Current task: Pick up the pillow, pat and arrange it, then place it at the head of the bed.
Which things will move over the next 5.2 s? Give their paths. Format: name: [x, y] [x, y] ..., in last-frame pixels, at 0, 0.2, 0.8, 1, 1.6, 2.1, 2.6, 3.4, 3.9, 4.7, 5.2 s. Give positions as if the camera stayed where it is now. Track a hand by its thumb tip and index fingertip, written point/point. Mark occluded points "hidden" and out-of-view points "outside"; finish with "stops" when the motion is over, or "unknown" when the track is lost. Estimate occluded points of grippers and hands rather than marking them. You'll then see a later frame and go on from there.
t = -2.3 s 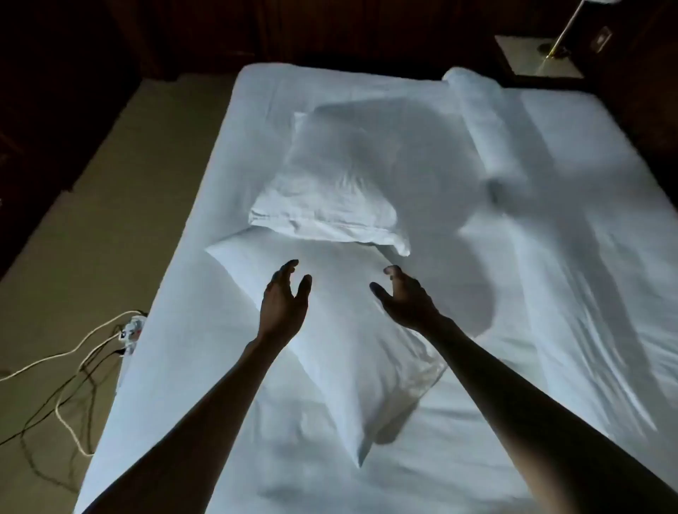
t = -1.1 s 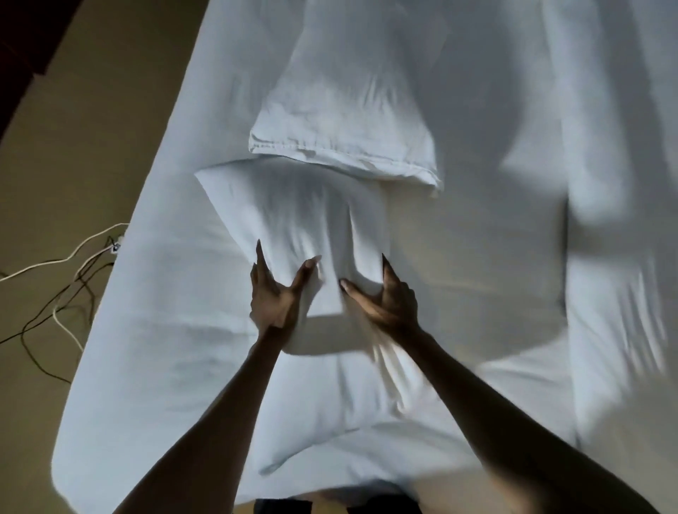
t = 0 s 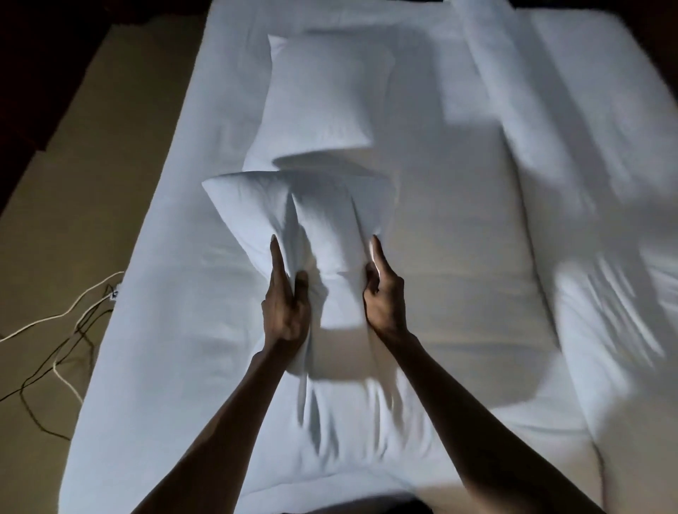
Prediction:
white pillow: [334, 318] [425, 316] outside outside outside outside outside outside outside outside outside
left hand: [303, 270]/[273, 236] [384, 246]/[356, 198] outside outside outside outside outside outside outside outside outside
right hand: [371, 273]/[378, 240] [464, 261]/[488, 218] outside outside outside outside outside outside outside outside outside

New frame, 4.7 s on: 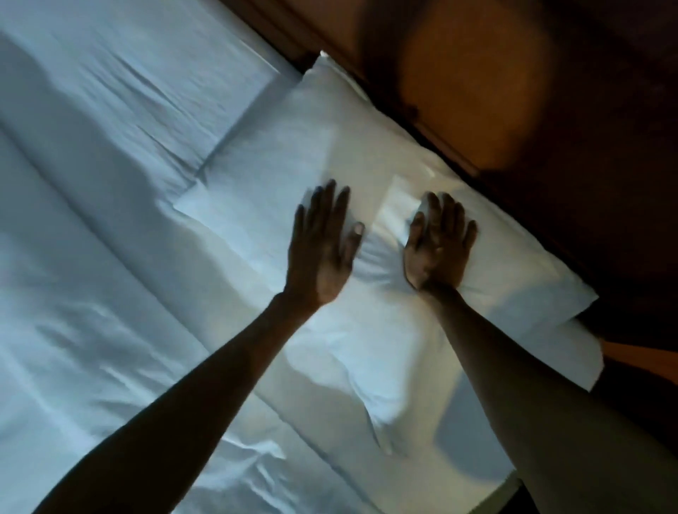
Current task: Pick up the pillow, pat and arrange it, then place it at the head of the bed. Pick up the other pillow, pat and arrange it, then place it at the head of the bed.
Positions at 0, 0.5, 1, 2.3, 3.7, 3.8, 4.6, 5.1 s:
white pillow: [373, 249] [370, 250] [377, 257] hidden hidden hidden [16, 377] [16, 377]
left hand: [356, 224]/[342, 191] [258, 219]/[235, 199] [375, 354]/[364, 316] unknown
right hand: [426, 215]/[437, 197] [417, 228]/[435, 204] [417, 281]/[435, 251] unknown

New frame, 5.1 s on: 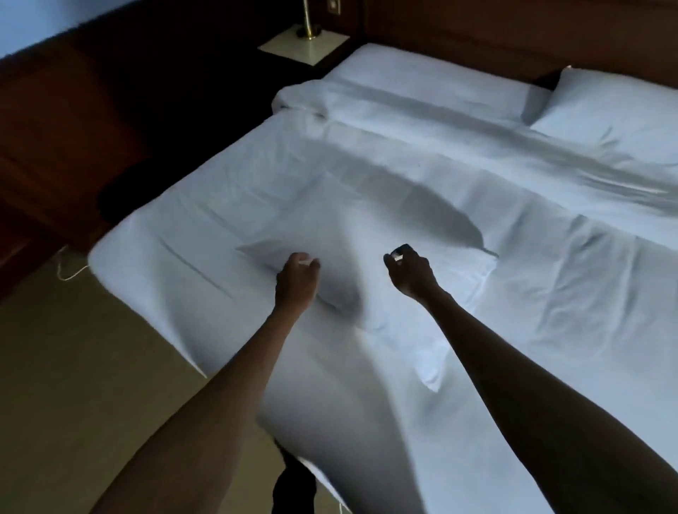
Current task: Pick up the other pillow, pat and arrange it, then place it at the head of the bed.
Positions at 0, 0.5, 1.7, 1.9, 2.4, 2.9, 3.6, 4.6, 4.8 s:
white pillow: [371, 265] [371, 265] [333, 266] [314, 278] [317, 283] [316, 278] [244, 243] outside outside
left hand: [316, 263]/[310, 260] [313, 224]/[295, 215] [273, 229]/[247, 223] [251, 258]/[225, 255] [305, 211]/[307, 202] [309, 224]/[321, 207] [212, 188]/[213, 160] outside outside
right hand: [387, 259]/[393, 261] [377, 235]/[394, 230] [332, 207]/[347, 209] [309, 221]/[322, 217] [356, 252]/[379, 255] [323, 276]/[350, 306] [244, 197]/[295, 205] outside outside/[3, 10]

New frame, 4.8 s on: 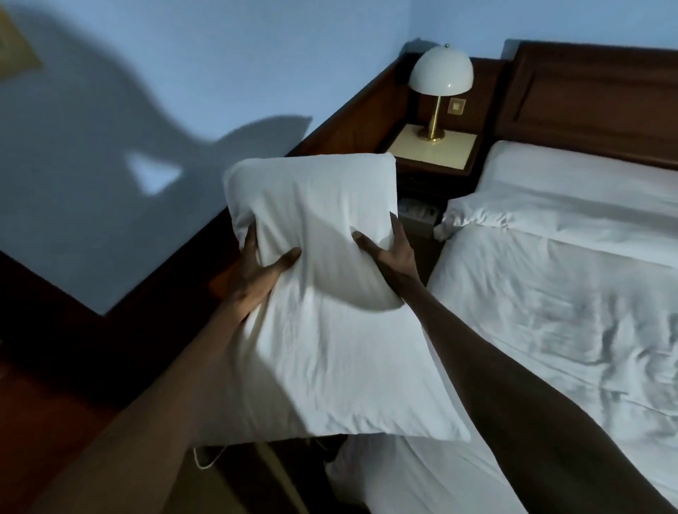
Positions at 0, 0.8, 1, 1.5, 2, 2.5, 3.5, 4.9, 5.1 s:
white pillow: [323, 297] [404, 138] [426, 115] [482, 95] [535, 87] [589, 102] [624, 145] [617, 148] [619, 152]
left hand: [298, 249]/[257, 218] [403, 100]/[390, 86] [432, 76]/[424, 61] [495, 60]/[490, 55] [551, 58]/[551, 56] [612, 76]/[617, 72] [636, 134]/[643, 126] [625, 132]/[624, 131] [624, 136]/[623, 134]
right hand: [355, 230]/[382, 211] [439, 99]/[470, 104] [466, 78]/[496, 86] [523, 66]/[552, 76] [579, 64]/[607, 77] [634, 87]/[662, 102] [651, 150]/[662, 166] [635, 136]/[645, 134] [638, 140]/[649, 137]

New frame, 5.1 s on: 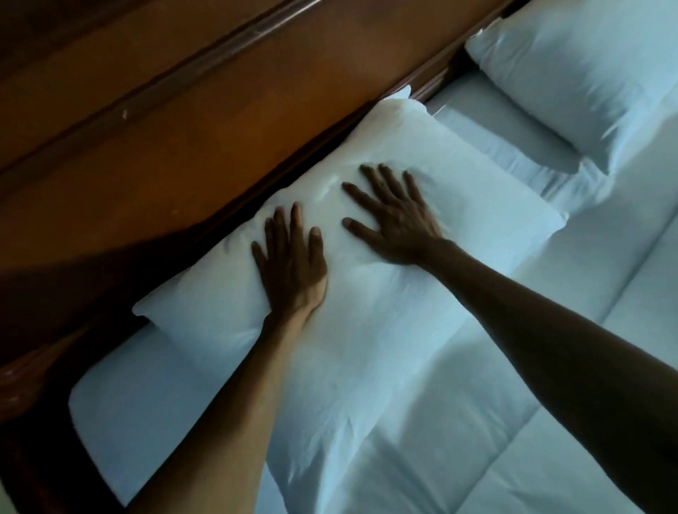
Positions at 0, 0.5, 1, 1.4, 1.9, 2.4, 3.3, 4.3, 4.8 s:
white pillow: [588, 69] [588, 69] [588, 69] [588, 69] [588, 69] [588, 69] [588, 69] [588, 69] [598, 45]
white pillow: [350, 276] [348, 268] [351, 281] [357, 279] [358, 280] [374, 273] [389, 241] [410, 220] [432, 198]
left hand: [315, 232]/[294, 205] [321, 234]/[297, 210] [330, 235]/[304, 209] [373, 272]/[365, 230] [367, 195]/[332, 164] [363, 155]/[351, 114] [397, 159]/[373, 139] [518, 137]/[498, 111] [517, 137]/[496, 117]
right hand: [351, 219]/[350, 180] [411, 150]/[439, 137] [453, 241]/[470, 210] [443, 256]/[457, 216] [470, 234]/[516, 255] [490, 204]/[546, 224] [506, 171]/[528, 153] [569, 152]/[573, 160] [596, 155]/[612, 164]

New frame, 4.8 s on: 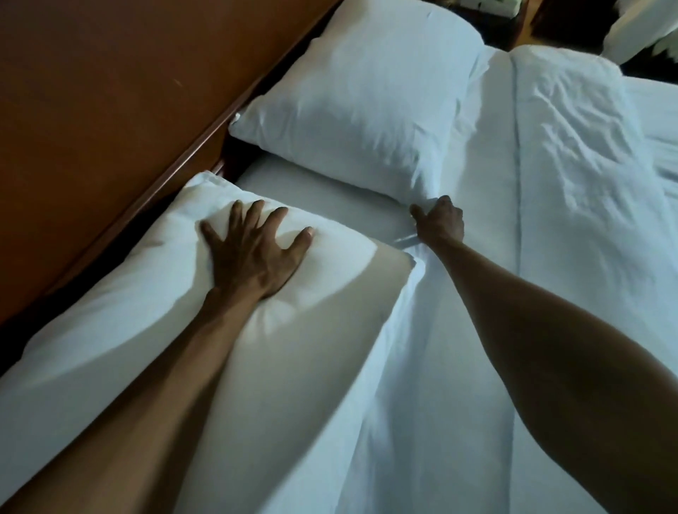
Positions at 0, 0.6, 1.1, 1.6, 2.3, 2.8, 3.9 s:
white pillow: [371, 98] [378, 100] [381, 98] [375, 119] [370, 121] [370, 130] [371, 137]
white pillow: [238, 339] [238, 339] [238, 339] [238, 339] [238, 339] [238, 339] [170, 459]
left hand: [306, 229]/[282, 208] [312, 236]/[288, 215] [312, 221]/[280, 193] [312, 195]/[320, 160] [297, 211]/[301, 209] [332, 214]/[314, 172] [174, 346]/[167, 300]
right hand: [415, 207]/[436, 208] [433, 209]/[428, 216] [404, 235]/[438, 210] [353, 202]/[364, 169] [352, 210]/[354, 201] [366, 204]/[392, 169] [216, 391]/[233, 329]

